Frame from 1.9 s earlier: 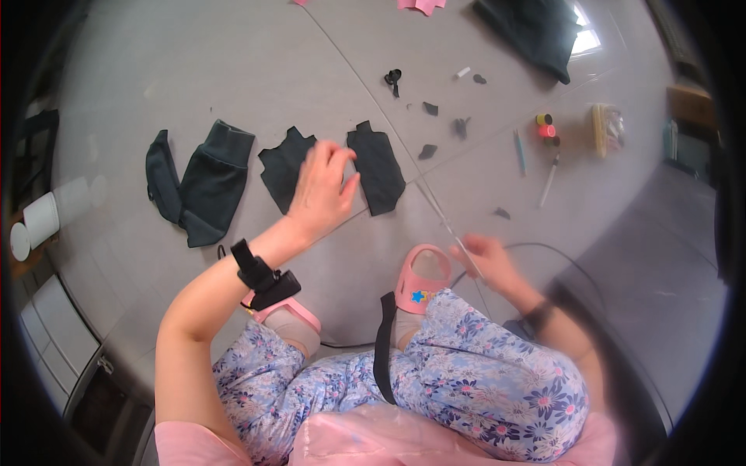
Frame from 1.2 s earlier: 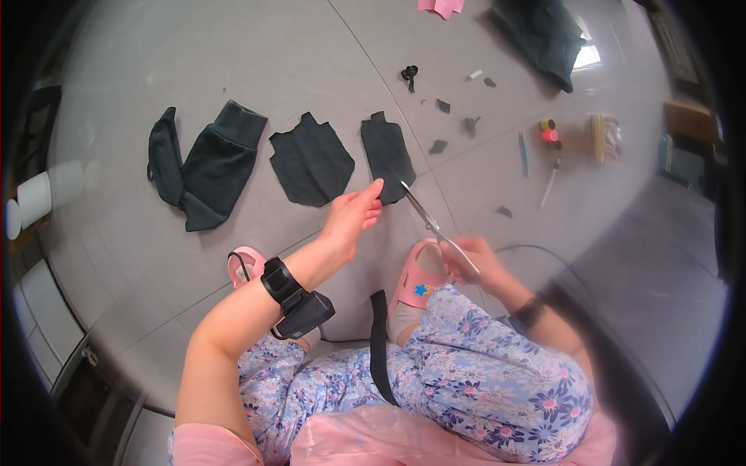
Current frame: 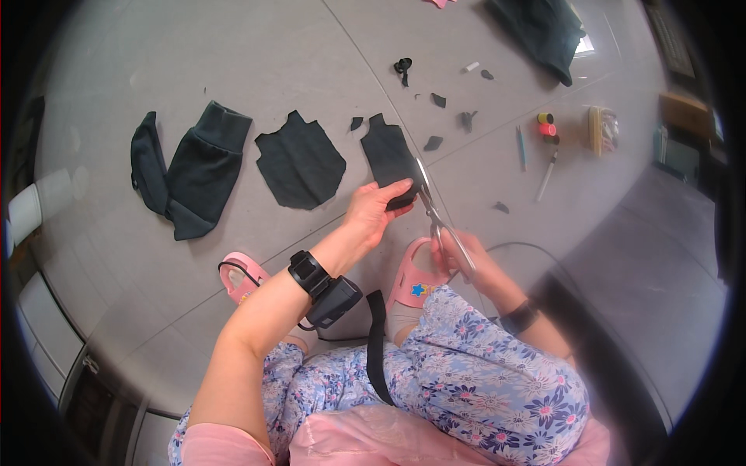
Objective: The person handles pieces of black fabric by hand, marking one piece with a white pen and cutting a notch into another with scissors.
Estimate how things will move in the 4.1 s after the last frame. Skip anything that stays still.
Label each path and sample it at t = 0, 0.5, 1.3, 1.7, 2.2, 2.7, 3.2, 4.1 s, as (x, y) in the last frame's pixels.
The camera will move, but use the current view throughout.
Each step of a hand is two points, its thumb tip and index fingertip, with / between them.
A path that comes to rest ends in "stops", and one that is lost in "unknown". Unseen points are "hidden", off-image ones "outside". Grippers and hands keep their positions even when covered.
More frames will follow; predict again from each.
large metal scissors: (438, 221) (439, 221) (438, 216) (438, 217) (436, 215) (438, 212) (437, 212) (458, 179)
left hand: (408, 181)/(403, 184) (412, 185)/(404, 184) (411, 184)/(404, 185) (408, 181)/(402, 185) (390, 164)/(403, 172) (386, 163)/(402, 170) (383, 160)/(402, 168) (388, 185)/(397, 188)
right hand: (442, 230)/(439, 255) (439, 231)/(440, 256) (442, 227)/(439, 253) (443, 225)/(439, 251) (442, 225)/(439, 251) (441, 227)/(437, 247) (441, 226)/(437, 247) (455, 202)/(466, 199)

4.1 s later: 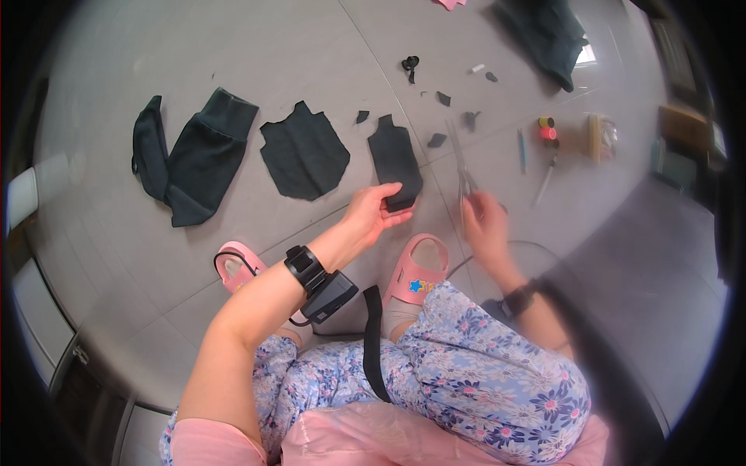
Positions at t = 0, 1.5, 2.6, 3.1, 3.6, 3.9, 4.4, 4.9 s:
large metal scissors: (465, 181) (478, 147) stops
narrow black fabric piece: (395, 162) (396, 179) (391, 183) (395, 184) (399, 174) (332, 162) (320, 152) (319, 160)
left hand: (395, 183)/(404, 186) (377, 143)/(378, 134) (372, 144)/(375, 139) (374, 150)/(383, 144) (361, 164)/(361, 162) (281, 127)/(286, 124) (299, 109)/(295, 99) (287, 121)/(282, 117)
right hand: (462, 203)/(471, 201) (416, 206)/(430, 196) (413, 209)/(423, 202) (413, 207)/(422, 182) (406, 204)/(411, 190) (370, 176)/(368, 173) (339, 187)/(340, 199) (344, 196)/(344, 205)

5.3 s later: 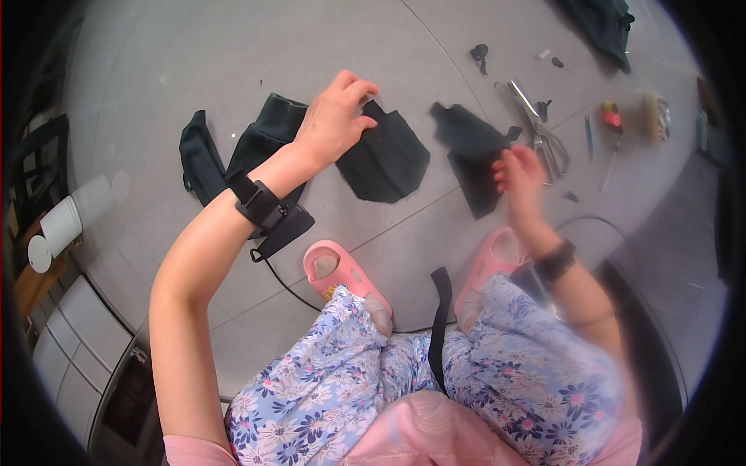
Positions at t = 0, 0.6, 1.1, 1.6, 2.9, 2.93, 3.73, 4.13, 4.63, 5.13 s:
narrow black fabric piece: (470, 133) (488, 131) (485, 129) (445, 169) (376, 168) (376, 168) (373, 170) (372, 169) (354, 166) (354, 166)
narrow black fabric piece: (477, 186) (477, 186) (477, 186) (477, 186) (477, 186) (477, 186) (477, 186) (477, 186) (451, 187) (416, 203)
left hand: (369, 118)/(373, 96) (366, 130)/(365, 115) (387, 192)/(388, 181) (404, 137)/(406, 144) (348, 153)/(348, 139) (348, 152)/(348, 137) (343, 140)/(340, 138) (344, 137)/(338, 137) (365, 185)/(369, 184) (381, 181)/(385, 170)
right hand: (506, 149)/(503, 150) (426, 165)/(431, 149) (499, 157)/(505, 146) (467, 152)/(454, 157) (406, 197)/(412, 187) (407, 197)/(412, 187) (406, 198)/(413, 194) (414, 196)/(428, 199) (467, 181)/(483, 170) (465, 169)/(451, 158)

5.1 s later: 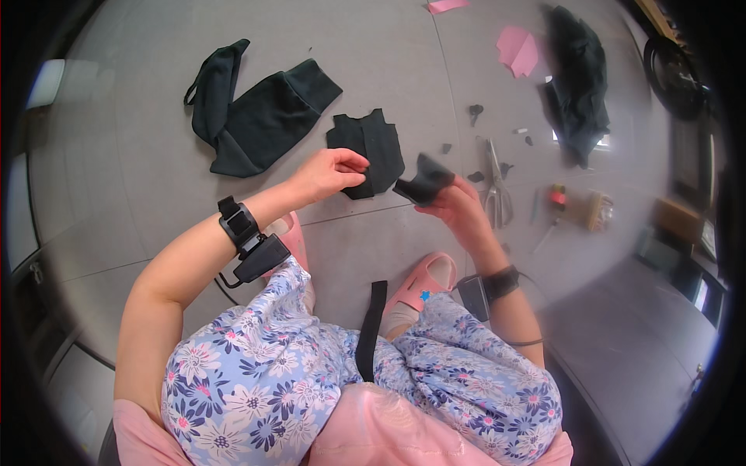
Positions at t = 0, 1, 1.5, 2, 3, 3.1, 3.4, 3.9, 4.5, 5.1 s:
narrow black fabric piece: (424, 182) (364, 140) (372, 151) (377, 129) (380, 127) stops
left hand: (358, 177)/(363, 169) (338, 145)/(358, 142) (348, 159)/(364, 141) (370, 108)/(384, 89) (362, 96)/(384, 79) (361, 96)/(384, 79) (367, 98)/(374, 97) (373, 96)/(375, 93) (371, 82)/(375, 79) (366, 125)/(360, 120)
right hand: (440, 190)/(429, 178) (393, 197)/(390, 189) (393, 179)/(394, 158) (389, 168)/(391, 172) (394, 168)/(399, 180) (393, 168)/(399, 180) (397, 168)/(400, 179) (396, 169)/(403, 176) (394, 169)/(398, 181) (389, 171)/(394, 186)

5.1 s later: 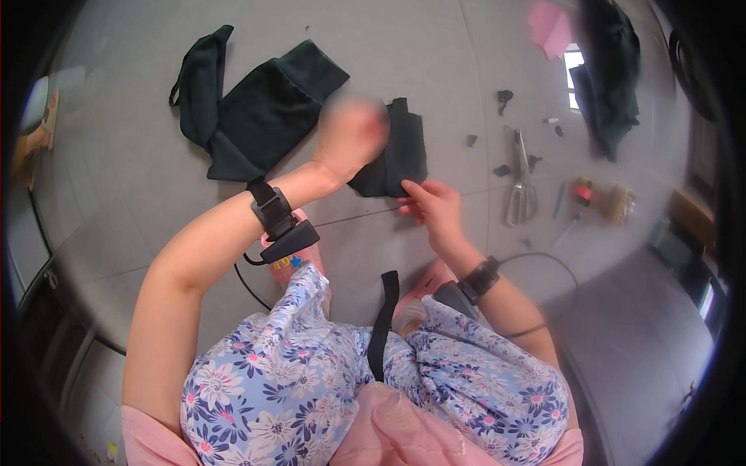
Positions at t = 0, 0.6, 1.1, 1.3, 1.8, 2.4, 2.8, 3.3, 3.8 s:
narrow black fabric piece: (367, 178) (363, 135) (365, 144) (369, 161) (369, 161) (358, 142) (354, 142) (367, 141) (369, 143)
left hand: (381, 131)/(375, 126) (370, 198)/(394, 178) (361, 211)/(385, 194) (361, 187)/(373, 159) (352, 178)/(364, 158) (350, 177)/(366, 153) (347, 181)/(365, 152) (346, 182)/(364, 148) (342, 178)/(358, 148)
right hand: (407, 181)/(412, 196) (419, 186)/(418, 155) (409, 203)/(414, 173) stops

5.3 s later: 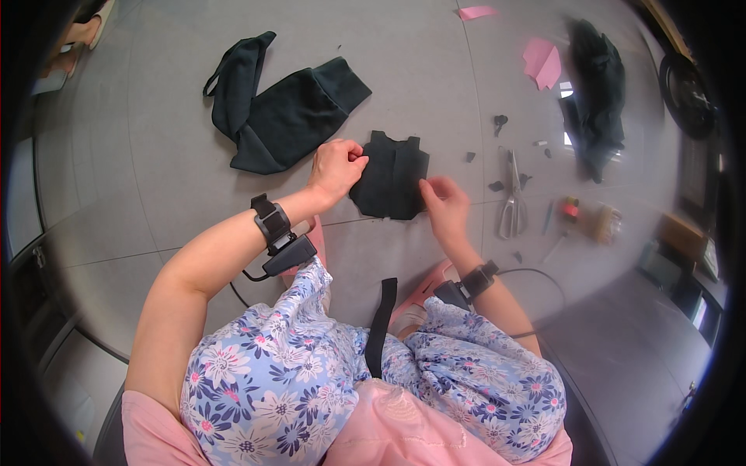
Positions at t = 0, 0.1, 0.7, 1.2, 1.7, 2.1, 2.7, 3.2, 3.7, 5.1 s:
narrow black fabric piece: (375, 175) (375, 175) (375, 174) (377, 176) (394, 188) (409, 190) (409, 182) (420, 191) (443, 185) (429, 232)
narrow black fabric piece: (408, 177) (407, 177) (407, 176) (409, 176) (412, 174) (416, 173) (416, 178) (426, 190) (449, 189) (434, 234)
left hand: (363, 157)/(357, 153) (363, 157)/(357, 153) (363, 156)/(357, 151) (366, 160)/(356, 159) (397, 173)/(394, 157) (411, 172)/(408, 147) (390, 163)/(380, 163) (430, 167)/(447, 164) (444, 181)/(461, 183) (438, 223)/(443, 230)
right hand: (422, 182)/(426, 187) (422, 180)/(425, 186) (424, 178)/(420, 183) (424, 180)/(421, 184) (417, 183)/(417, 175) (418, 186)/(414, 182) (420, 179)/(413, 177) (432, 206)/(421, 194) (466, 199)/(476, 179) (452, 210)/(453, 203)

